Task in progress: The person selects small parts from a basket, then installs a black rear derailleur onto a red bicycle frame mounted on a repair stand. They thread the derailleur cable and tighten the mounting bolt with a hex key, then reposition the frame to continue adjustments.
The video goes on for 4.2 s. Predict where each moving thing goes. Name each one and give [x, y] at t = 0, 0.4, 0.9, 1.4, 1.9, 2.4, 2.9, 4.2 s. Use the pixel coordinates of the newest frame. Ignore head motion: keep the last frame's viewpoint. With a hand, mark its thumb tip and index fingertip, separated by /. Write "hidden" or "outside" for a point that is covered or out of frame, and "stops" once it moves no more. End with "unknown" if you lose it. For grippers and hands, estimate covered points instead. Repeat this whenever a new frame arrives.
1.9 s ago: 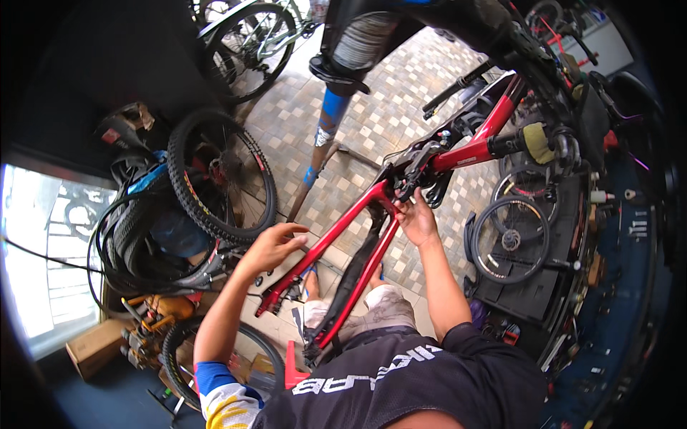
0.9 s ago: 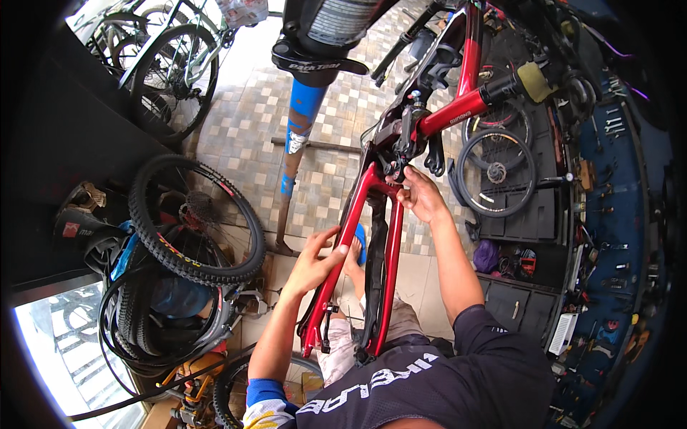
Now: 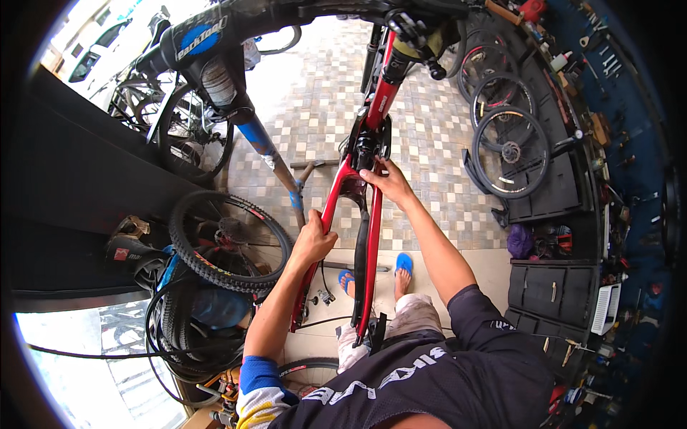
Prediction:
left hand: [331, 231]/[318, 219] [327, 228]/[315, 217] [328, 230]/[316, 220] [330, 229]/[320, 222] [337, 226]/[321, 223] [357, 179]/[343, 157] [354, 176]/[349, 151] [353, 158]/[348, 169]
right hand: [363, 172]/[370, 160] [350, 177]/[367, 156] [350, 170]/[365, 174] [351, 168]/[366, 171] [362, 172]/[371, 169] [362, 173]/[370, 163] [361, 178]/[366, 166] [357, 163]/[358, 162]

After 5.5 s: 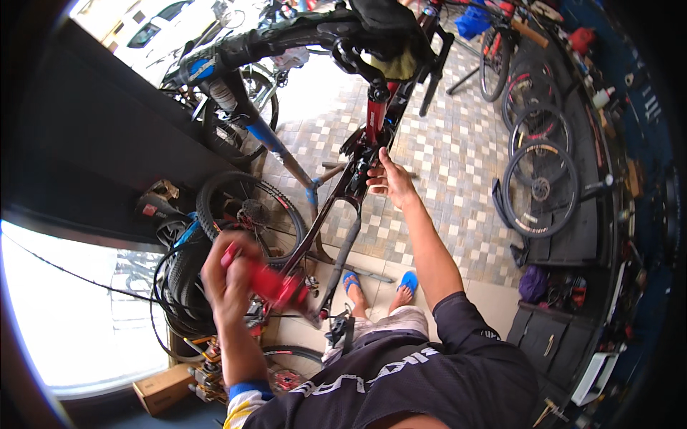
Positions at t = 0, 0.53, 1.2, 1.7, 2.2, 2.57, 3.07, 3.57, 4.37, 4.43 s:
red bicycle frame: [368, 150] [368, 150] [371, 148] [378, 150] [390, 154] [379, 159] [362, 157] [358, 151] stops
red forked seatstay assembly: [274, 284] [260, 363] [247, 308] stops
left hand: [240, 253]/[247, 249] [198, 399]/[207, 394] [265, 292]/[252, 282] [317, 242]/[317, 250] [317, 238]/[310, 246] [311, 234]/[304, 236] [306, 239]/[296, 243] [307, 233]/[297, 239] [299, 257]/[295, 252] [297, 258]/[295, 252]
right hand: [383, 150]/[371, 165] [379, 147]/[376, 162] [407, 178]/[403, 188] [408, 184]/[408, 180] [396, 182]/[393, 176] [390, 178]/[388, 177] [403, 157]/[379, 160] [399, 151]/[375, 151] [381, 185]/[377, 155] [381, 186]/[376, 154]

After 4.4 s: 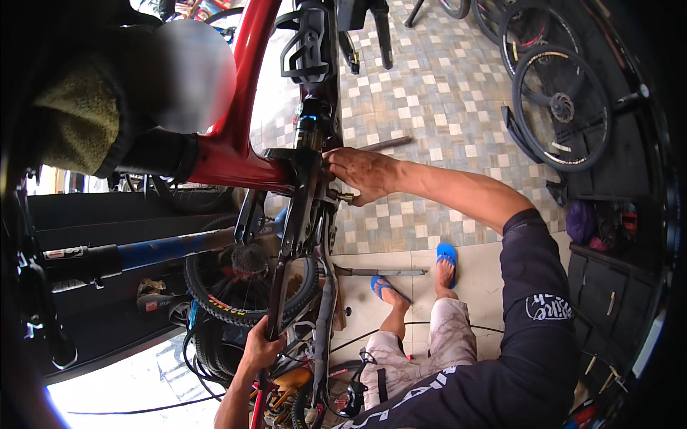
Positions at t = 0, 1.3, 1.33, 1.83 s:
left hand: [284, 336]/[281, 328] [283, 323]/[273, 316] [283, 321]/[273, 315] [281, 323]/[274, 329]

